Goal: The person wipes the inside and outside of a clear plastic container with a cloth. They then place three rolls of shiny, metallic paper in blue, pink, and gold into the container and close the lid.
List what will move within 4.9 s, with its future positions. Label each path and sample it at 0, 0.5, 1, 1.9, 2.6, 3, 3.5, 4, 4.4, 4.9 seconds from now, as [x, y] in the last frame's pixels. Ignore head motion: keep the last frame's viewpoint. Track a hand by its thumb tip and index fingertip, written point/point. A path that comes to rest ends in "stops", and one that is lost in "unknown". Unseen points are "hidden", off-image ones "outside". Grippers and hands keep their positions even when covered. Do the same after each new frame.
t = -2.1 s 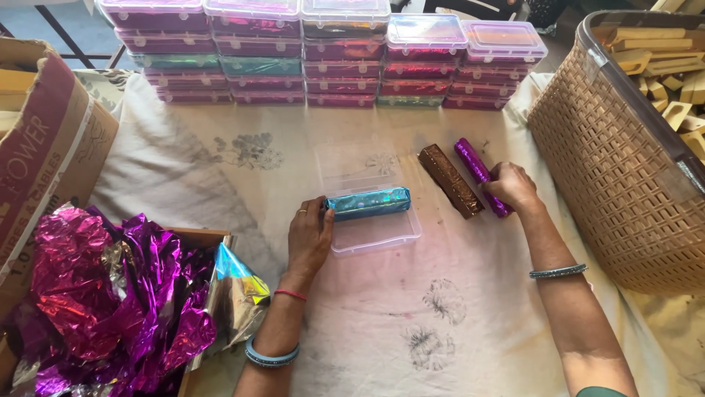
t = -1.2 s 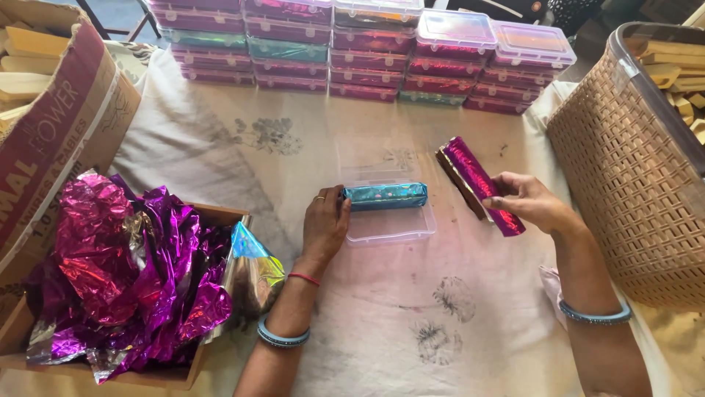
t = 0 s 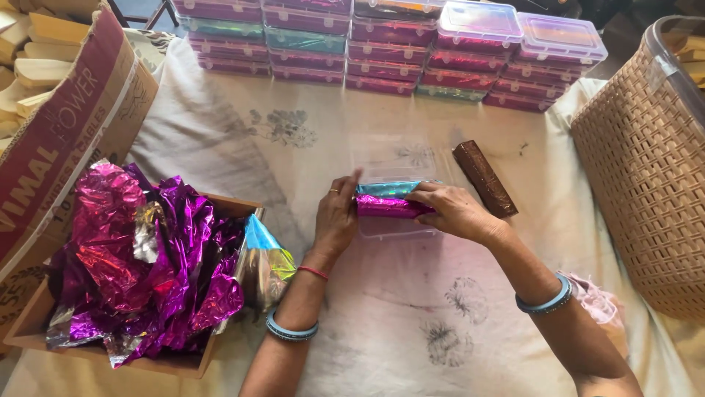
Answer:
clear plastic container with hinged lid: [397, 211] [403, 214] [407, 212] [410, 210] stops
pink metallic paper roll: [397, 206] [402, 210] [407, 210] [410, 210] [413, 206] [414, 206] stops
left hand: [357, 197]/[359, 175] [372, 214]/[367, 206] [369, 215]/[371, 208] [376, 217]/[373, 206] [379, 211]/[379, 207] [377, 212]/[376, 207] [380, 214]/[380, 210] [390, 224]/[381, 213] [392, 225]/[387, 208] [395, 226]/[381, 210]
right hand: [415, 221]/[406, 196] [424, 223]/[408, 197] [427, 221]/[414, 198] [428, 222]/[416, 199] [432, 217]/[425, 195] [433, 218]/[425, 197] [434, 218]/[425, 198] [436, 221]/[422, 200] stops

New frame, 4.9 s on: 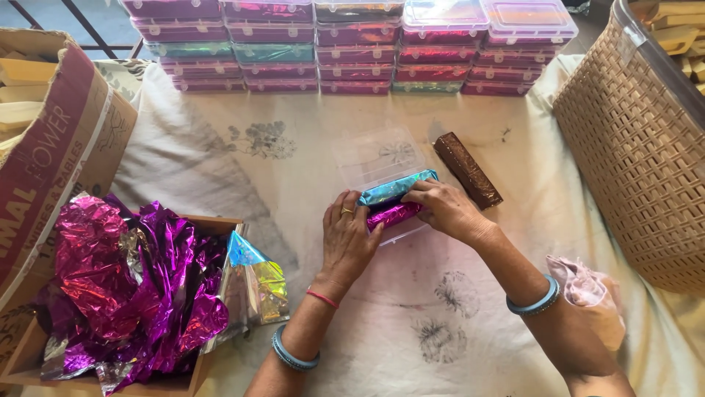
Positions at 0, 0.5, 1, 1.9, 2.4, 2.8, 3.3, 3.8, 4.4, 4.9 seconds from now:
clear plastic container with hinged lid: [398, 210] [402, 209] [401, 210] [402, 208] [396, 205] [389, 202] stops
pink metallic paper roll: [400, 210] [406, 207] [406, 206] [405, 205] [394, 198] [388, 195] [390, 195] [388, 195] [383, 196] [387, 190]
gold metallic paper roll: [467, 171] [467, 171] [467, 171] [467, 171] [467, 171] [467, 171] [468, 172] [461, 175] [389, 182] [378, 207]
left hand: [381, 226]/[366, 211] [382, 226]/[371, 214] [378, 222]/[372, 211] [378, 227]/[365, 212] [366, 212]/[355, 195] [356, 206]/[349, 194] [354, 204]/[348, 193] [353, 204]/[347, 192] [350, 202]/[345, 190] [340, 206]/[344, 184]
right hand: [420, 217]/[404, 198] [451, 203]/[448, 188] [445, 205]/[436, 187] [443, 204]/[439, 185] [432, 201]/[435, 185] [427, 200]/[429, 184] [474, 173]/[483, 168] [460, 180]/[472, 166] [406, 200]/[403, 175] [405, 216]/[392, 194]

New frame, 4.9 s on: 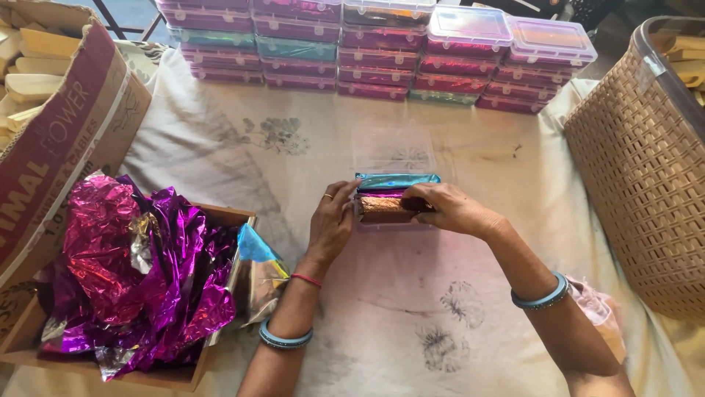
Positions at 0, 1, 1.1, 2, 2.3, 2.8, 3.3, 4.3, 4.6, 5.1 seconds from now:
left hand: [352, 207]/[357, 185] [373, 226]/[365, 209] [373, 225]/[366, 208] [372, 218]/[365, 204] [364, 213]/[364, 203] [364, 213]/[364, 202] [365, 215]/[367, 207] [365, 209]/[363, 204] [365, 211]/[363, 204] [396, 231]/[388, 207]
right hand: [417, 221]/[405, 198] [393, 218]/[379, 193] [381, 222]/[365, 194] [433, 211]/[430, 200] [449, 211]/[448, 201] [450, 209]/[447, 198] [449, 209]/[432, 200] [445, 199]/[446, 193] [447, 199]/[443, 195] [427, 211]/[426, 201]

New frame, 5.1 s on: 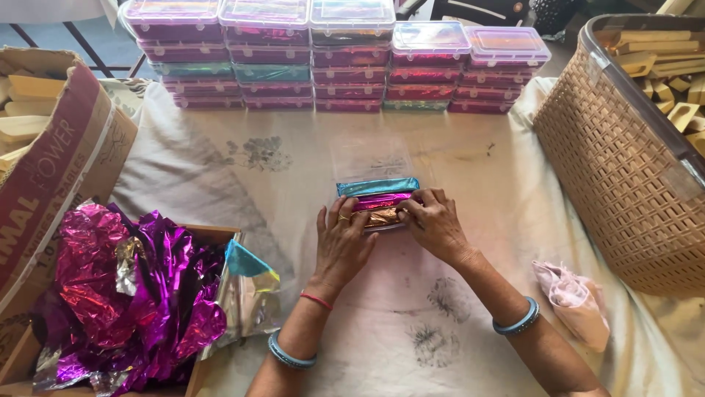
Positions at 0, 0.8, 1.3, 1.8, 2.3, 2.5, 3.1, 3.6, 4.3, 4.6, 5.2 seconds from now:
left hand: [376, 235]/[366, 213] [372, 230]/[352, 213] [353, 219]/[352, 214] [345, 213]/[349, 211] [335, 205]/[334, 188] [336, 206]/[334, 183] [330, 192]/[330, 175] [336, 186]/[338, 178] [338, 181]/[334, 180] [340, 181]/[336, 180] [343, 187]/[345, 181]
right hand: [404, 214]/[402, 204] [430, 214]/[418, 202] [425, 207]/[423, 202] [425, 203]/[425, 197] [418, 210]/[418, 194] [418, 209]/[420, 195] [419, 205]/[420, 192] [416, 205]/[417, 193] [406, 205]/[403, 188] [364, 195]/[357, 183] [359, 194]/[359, 181]

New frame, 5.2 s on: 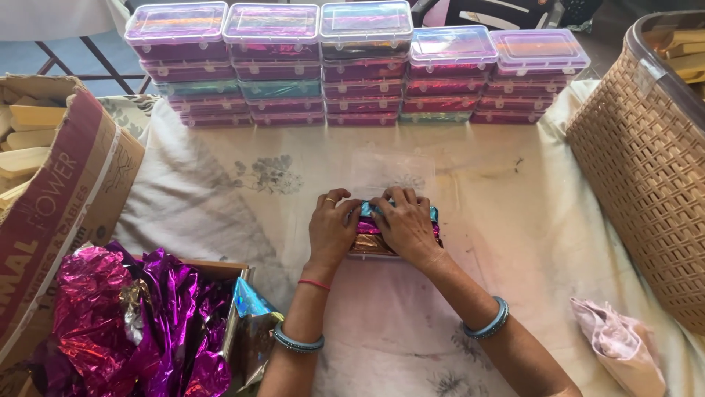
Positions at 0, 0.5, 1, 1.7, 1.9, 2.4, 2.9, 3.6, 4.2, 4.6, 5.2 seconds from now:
right hand: [374, 216]/[374, 201] [365, 222]/[378, 202] [363, 222]/[379, 207] [364, 223]/[380, 207] [363, 223]/[381, 208] [387, 220]/[393, 208] [427, 211]/[429, 208] [427, 205]/[435, 204] [402, 222]/[399, 208] [408, 215]/[413, 210] [420, 205]/[439, 182]

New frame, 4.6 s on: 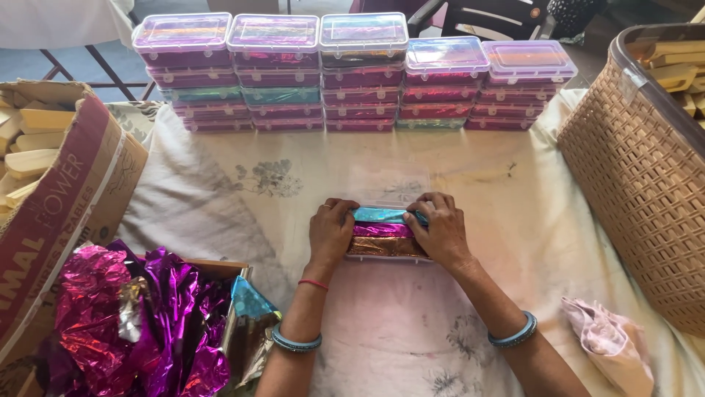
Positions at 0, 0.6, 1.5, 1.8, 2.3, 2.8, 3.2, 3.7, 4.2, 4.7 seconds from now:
clear plastic container with hinged lid: [390, 234] [390, 231] [391, 228] [390, 229] [389, 230] [376, 225] [393, 209] [389, 207] [388, 207] [392, 202]
blue metallic paper roll: [388, 215] [389, 212] [391, 210] [390, 211] [391, 213] [377, 207] [397, 190] [390, 190] [389, 190] [392, 185]
pink metallic paper roll: [388, 230] [388, 230] [388, 230] [391, 229] [390, 231] [378, 226] [397, 210] [392, 208] [391, 209] [395, 205]
gold metallic paper roll: [388, 247] [388, 247] [388, 247] [390, 245] [389, 247] [378, 242] [395, 227] stops
left hand: [348, 211]/[356, 206] [350, 209]/[350, 203] [330, 194]/[340, 192] [352, 212]/[349, 195] [349, 209]/[346, 198] [334, 199]/[330, 185] [346, 202]/[348, 195] [352, 205]/[359, 202] [350, 205]/[354, 199] [375, 220]/[360, 194]
right hand: [407, 216]/[411, 211] [418, 206]/[437, 184] [422, 214]/[419, 205] [421, 219]/[432, 201] [427, 219]/[433, 209] [412, 224]/[419, 199] [431, 214]/[437, 193] [427, 212]/[429, 196] [414, 223]/[422, 198] [418, 220]/[432, 191]

